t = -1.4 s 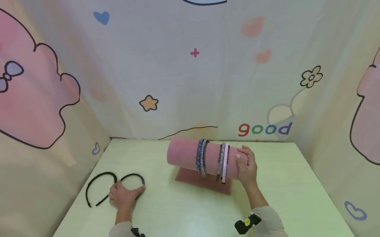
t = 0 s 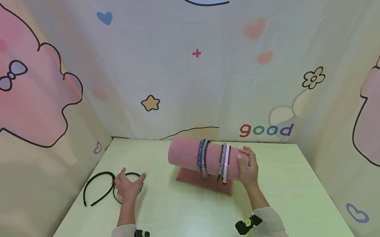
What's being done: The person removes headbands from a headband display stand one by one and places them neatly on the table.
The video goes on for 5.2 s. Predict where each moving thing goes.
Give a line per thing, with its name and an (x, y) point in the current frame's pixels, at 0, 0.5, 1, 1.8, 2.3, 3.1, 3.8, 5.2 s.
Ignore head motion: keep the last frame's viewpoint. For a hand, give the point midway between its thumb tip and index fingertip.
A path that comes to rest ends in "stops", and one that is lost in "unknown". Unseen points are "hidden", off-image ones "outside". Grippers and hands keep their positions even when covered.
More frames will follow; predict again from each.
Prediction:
left hand: (140, 167) (149, 159) (162, 155) (182, 151) (190, 149) (199, 146) (204, 148) (201, 151)

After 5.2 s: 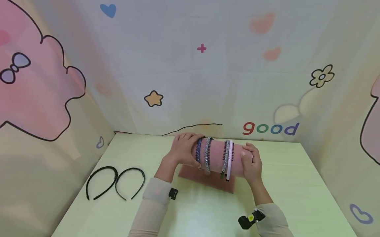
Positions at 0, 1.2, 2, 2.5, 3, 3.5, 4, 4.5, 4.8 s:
toothed headband with blue rhinestones: (199, 151) (185, 148) (182, 149) (178, 148) (175, 147) (170, 148) (165, 153) (161, 161) (160, 165)
left hand: (204, 148) (190, 147) (188, 147) (184, 146) (181, 145) (177, 145) (170, 150) (165, 158) (165, 162)

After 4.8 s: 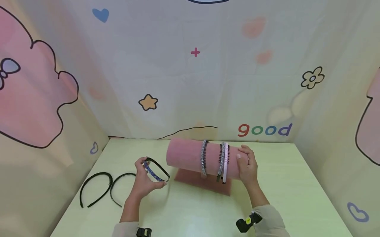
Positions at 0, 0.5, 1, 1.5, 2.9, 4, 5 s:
toothed headband with blue rhinestones: (156, 170) (151, 174) (149, 179) (148, 177) (155, 185) (155, 186) (151, 188)
left hand: (160, 166) (157, 168) (156, 170) (155, 172) (161, 179) (161, 176) (168, 168)

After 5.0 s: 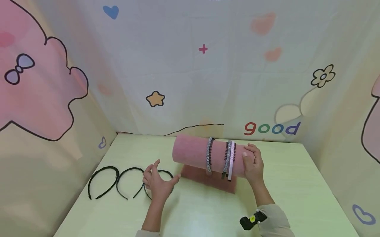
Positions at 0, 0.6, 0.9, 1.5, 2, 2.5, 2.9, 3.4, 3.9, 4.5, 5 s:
toothed headband with silver rhinestones: (210, 155) (210, 155) (210, 155) (210, 155) (210, 155) (209, 154) (208, 154) (206, 154) (206, 154) (197, 152) (192, 151)
left hand: (173, 164) (188, 156) (193, 152) (206, 148) (212, 147) (213, 151) (211, 151) (211, 152) (210, 152) (202, 150) (197, 149)

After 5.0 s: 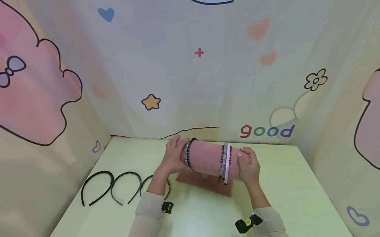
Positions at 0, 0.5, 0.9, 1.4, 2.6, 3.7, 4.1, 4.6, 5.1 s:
toothed headband with silver rhinestones: (188, 154) (183, 153) (182, 153) (180, 152) (176, 151) (168, 151) (166, 153) (164, 160) (159, 167)
left hand: (193, 152) (188, 151) (188, 151) (186, 150) (182, 150) (174, 150) (173, 151) (168, 155) (163, 161)

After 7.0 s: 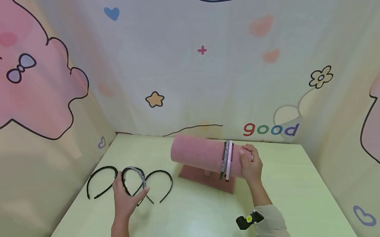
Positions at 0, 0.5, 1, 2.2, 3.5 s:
toothed headband with silver rhinestones: (134, 181) (123, 184) (112, 189) (90, 202) (84, 207)
left hand: (140, 175) (129, 181) (119, 186) (99, 197) (93, 204)

